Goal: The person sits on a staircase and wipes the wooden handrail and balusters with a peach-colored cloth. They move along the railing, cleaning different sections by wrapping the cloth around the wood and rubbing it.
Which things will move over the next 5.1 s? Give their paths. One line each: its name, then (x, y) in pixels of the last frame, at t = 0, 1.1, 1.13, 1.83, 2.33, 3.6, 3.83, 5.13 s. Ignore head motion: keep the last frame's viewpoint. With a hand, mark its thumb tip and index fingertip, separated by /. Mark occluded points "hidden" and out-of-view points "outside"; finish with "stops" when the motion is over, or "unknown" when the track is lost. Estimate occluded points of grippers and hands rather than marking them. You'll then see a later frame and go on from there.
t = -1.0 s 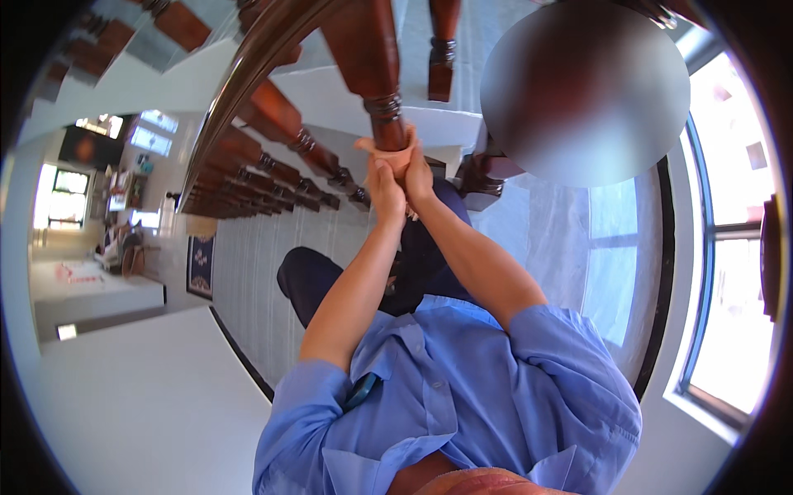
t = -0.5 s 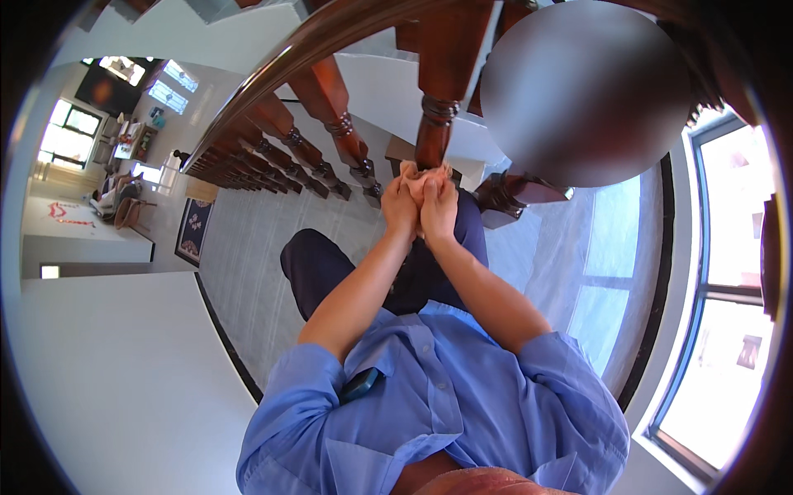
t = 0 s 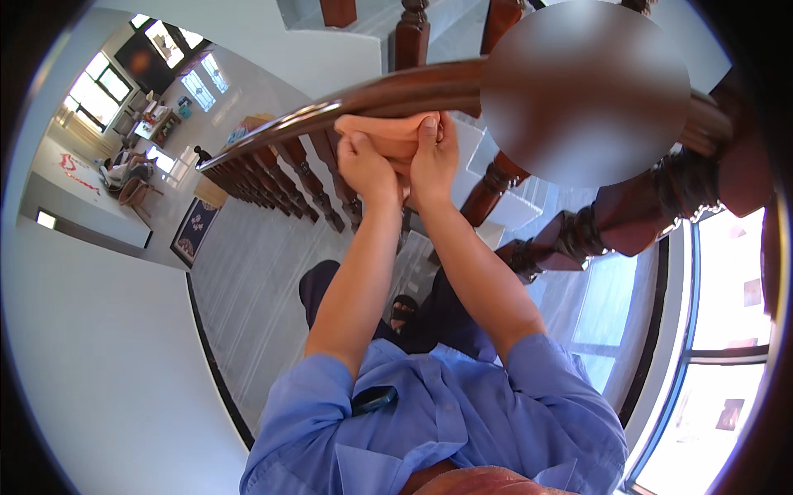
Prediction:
peach-colored cloth: (392, 135) (402, 196) (403, 195) (390, 179) (682, 113) (318, 146) (374, 107) (440, 142)
left hand: (357, 132)/(367, 127) (376, 180)/(391, 176) (376, 180)/(391, 176) (349, 170)/(363, 166) (679, 49)/(668, 53) (326, 76)/(339, 87) (373, 54)/(394, 63) (401, 65)/(412, 67)
right hand: (434, 120)/(431, 112) (420, 176)/(409, 177) (421, 176)/(409, 177) (412, 187)/(410, 196) (682, 171)/(685, 131) (315, 142)/(324, 105) (397, 106)/(412, 71) (393, 89)/(421, 74)

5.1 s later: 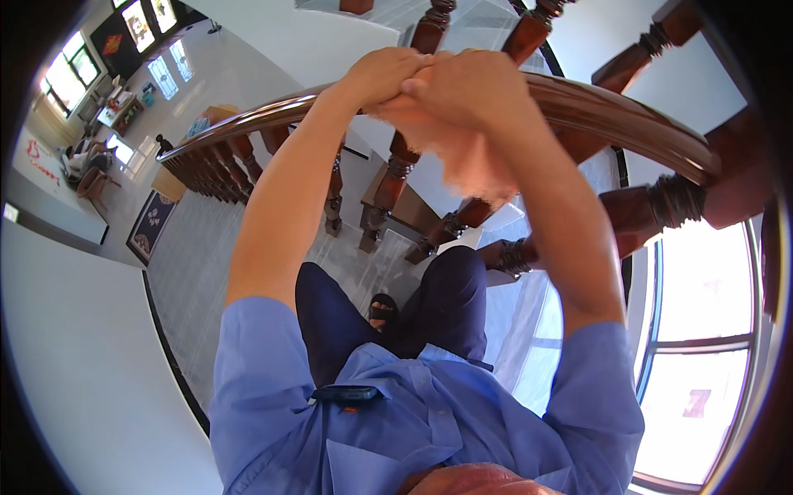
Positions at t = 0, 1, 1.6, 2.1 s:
peach-colored cloth: (449, 142) (340, 107) (410, 141) (416, 136)
left hand: (418, 60)/(424, 64) (317, 123)/(318, 118) (367, 122)/(373, 118) (388, 120)/(385, 102)
right hand: (414, 84)/(438, 73) (353, 138)/(352, 123) (421, 157)/(439, 134) (443, 123)/(441, 106)

